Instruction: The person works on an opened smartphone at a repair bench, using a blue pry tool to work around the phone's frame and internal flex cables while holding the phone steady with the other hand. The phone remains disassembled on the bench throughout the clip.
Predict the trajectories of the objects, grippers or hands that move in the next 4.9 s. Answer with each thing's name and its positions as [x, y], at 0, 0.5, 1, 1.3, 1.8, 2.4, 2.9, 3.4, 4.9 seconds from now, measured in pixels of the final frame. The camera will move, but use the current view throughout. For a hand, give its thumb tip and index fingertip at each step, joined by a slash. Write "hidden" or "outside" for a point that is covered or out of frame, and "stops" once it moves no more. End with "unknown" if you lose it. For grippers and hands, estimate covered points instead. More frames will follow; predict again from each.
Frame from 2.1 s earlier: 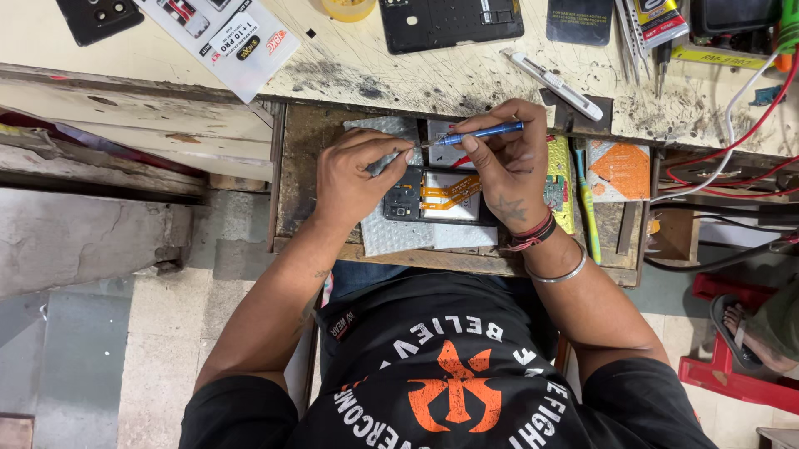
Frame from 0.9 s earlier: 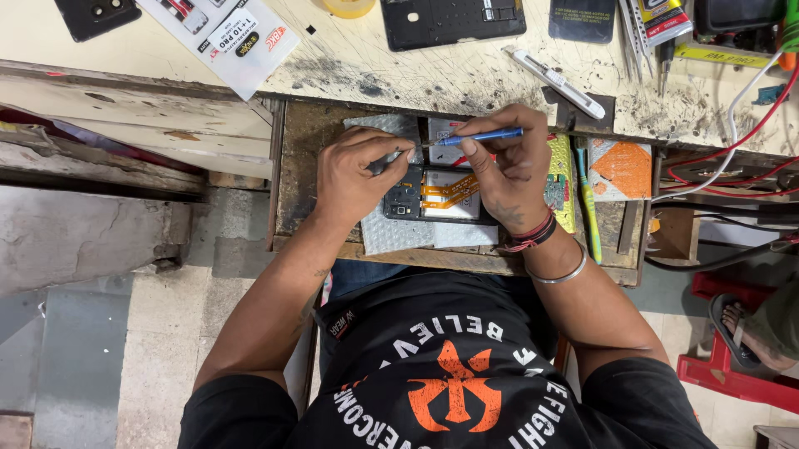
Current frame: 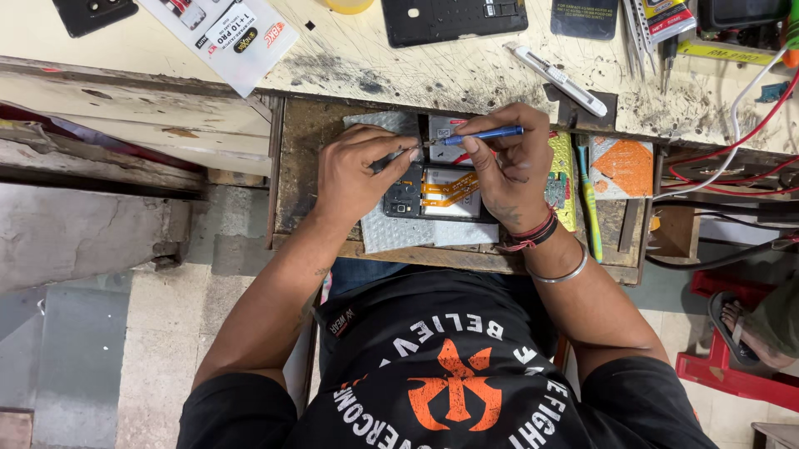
blue precision screwdriver: [474, 136] [549, 165] [561, 203] [558, 198] [530, 198] [536, 188] [532, 190] [533, 195] [529, 198]
left hand: [413, 153]/[411, 138] [419, 162]/[414, 142] [423, 167]/[417, 146] [422, 170]/[417, 146] [423, 179]/[420, 146] stops
right hand: [466, 139]/[496, 116] [540, 164]/[593, 142] [552, 202]/[605, 183] [549, 198]/[599, 181] [534, 201]/[529, 190] [527, 187]/[543, 159] [521, 193]/[538, 164] [519, 197]/[541, 168] [509, 208]/[541, 174]

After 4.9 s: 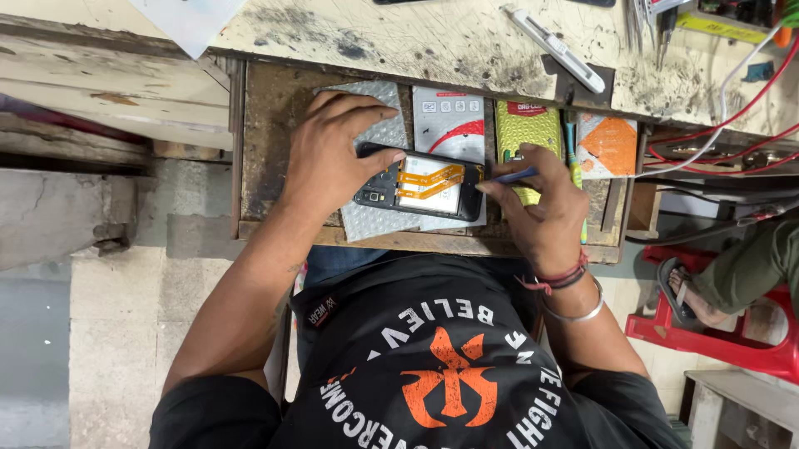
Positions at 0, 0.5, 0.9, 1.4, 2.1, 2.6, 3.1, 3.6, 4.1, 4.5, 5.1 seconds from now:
blue precision screwdriver: [512, 177] [517, 145] [460, 140] [472, 135] [482, 130] [475, 134] [455, 134] [447, 132] [436, 136] [438, 135] [543, 149]
opened smartphone with orange flex cables: [418, 182] [421, 183] [421, 184] [423, 187] [421, 185] [420, 183] [407, 179] [402, 175] [394, 173] [394, 174] [414, 184]
left hand: [400, 158]/[393, 111] [401, 158]/[394, 114] [405, 159]/[396, 117] [408, 161]/[400, 117] [415, 169]/[416, 133] [405, 156]/[402, 147] [400, 153]/[390, 141] [396, 151]/[388, 137] [392, 150]/[385, 136] [396, 157]/[390, 124] [401, 174]/[400, 144]
right hand: [491, 186]/[526, 152] [492, 146]/[540, 131] [445, 142]/[476, 125] [458, 137]/[492, 123] [464, 133]/[509, 113] [453, 139]/[496, 121] [438, 140]/[473, 119] [429, 134]/[466, 119] [422, 139]/[454, 119] [426, 136]/[457, 116] [527, 144]/[590, 116]

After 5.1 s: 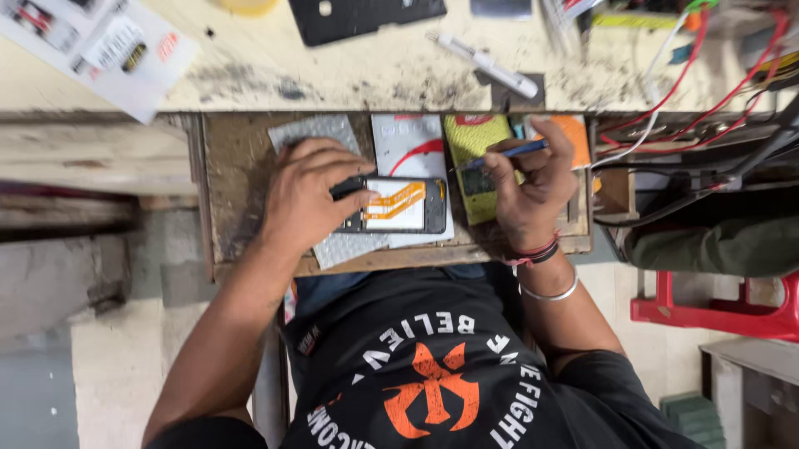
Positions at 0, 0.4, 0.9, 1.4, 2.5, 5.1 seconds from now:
blue precision screwdriver: [502, 155] [489, 169] [485, 170] [470, 175] [471, 175] hidden
right hand: [487, 151]/[539, 118] [471, 170]/[514, 136] [470, 169]/[506, 138] [461, 181]/[468, 150] [460, 180]/[471, 150] unknown

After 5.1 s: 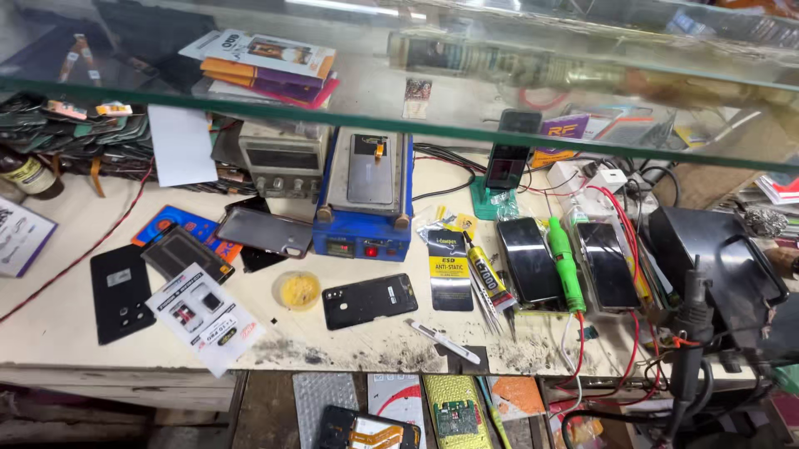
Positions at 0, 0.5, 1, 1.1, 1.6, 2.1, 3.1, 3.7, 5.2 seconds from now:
blue precision screwdriver: hidden hidden hidden hidden outside outside [467, 423] [456, 358] outside

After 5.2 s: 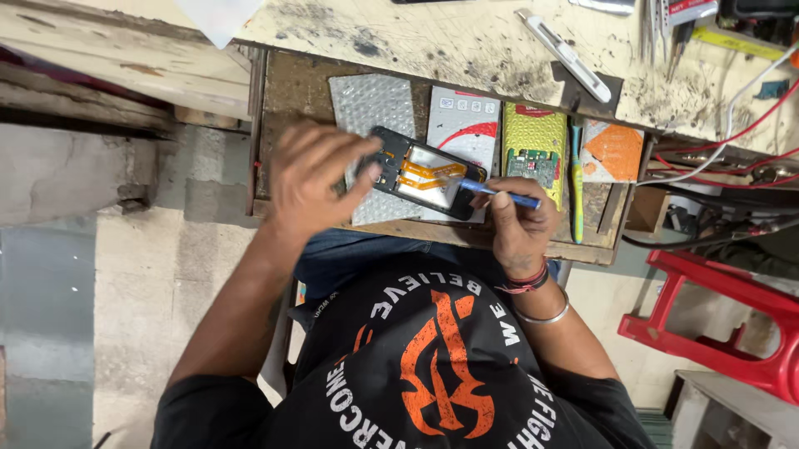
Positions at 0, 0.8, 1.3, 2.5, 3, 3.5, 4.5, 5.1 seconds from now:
blue precision screwdriver: [492, 192] [463, 202] [459, 200] [462, 175] [429, 145] [422, 120] [383, 128] hidden
left hand: [379, 165]/[376, 144] [408, 200]/[403, 189] [408, 197]/[397, 187] [398, 199]/[385, 108] [395, 200]/[391, 109] [398, 195]/[389, 101] [401, 196]/[383, 94] [389, 187]/[360, 74]
right hand: [498, 194]/[494, 187] [470, 203]/[467, 196] [463, 202]/[462, 195] [452, 177]/[484, 149] [414, 149]/[433, 114] [409, 123]/[426, 91] [390, 141]/[375, 114] [373, 141]/[363, 108]

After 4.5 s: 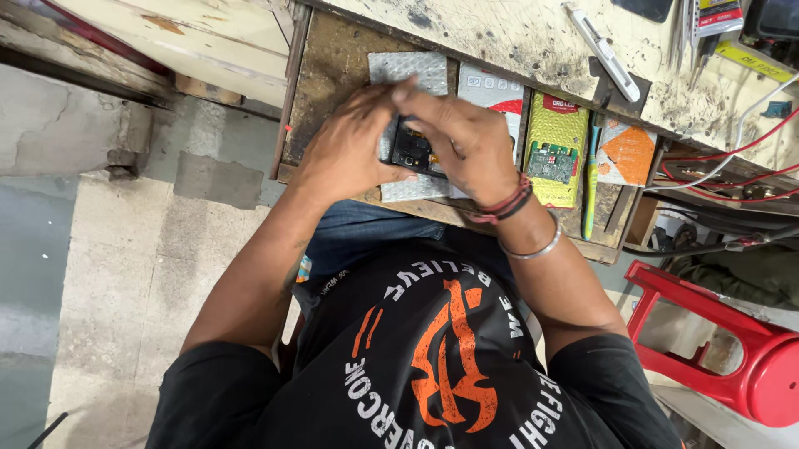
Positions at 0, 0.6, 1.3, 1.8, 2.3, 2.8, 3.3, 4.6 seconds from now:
blue precision screwdriver: [409, 110] hidden hidden hidden hidden hidden outside [451, 115]
opened smartphone with orange flex cables: [439, 152] [439, 150] [440, 139] [433, 139] [433, 140] [437, 140] [445, 143] [424, 138]
left hand: [413, 183]/[409, 77] [401, 173]/[388, 55] [398, 164]/[384, 50] [396, 165]/[382, 52] [400, 166]/[384, 54] [401, 165]/[386, 54] [401, 167]/[393, 56] [399, 138]/[401, 96]
right hand: [414, 124]/[405, 93] [398, 121]/[395, 86] [393, 112]/[391, 71] [389, 116]/[388, 73] [389, 116]/[388, 71] [387, 118]/[390, 72] outside [442, 113]/[476, 100]

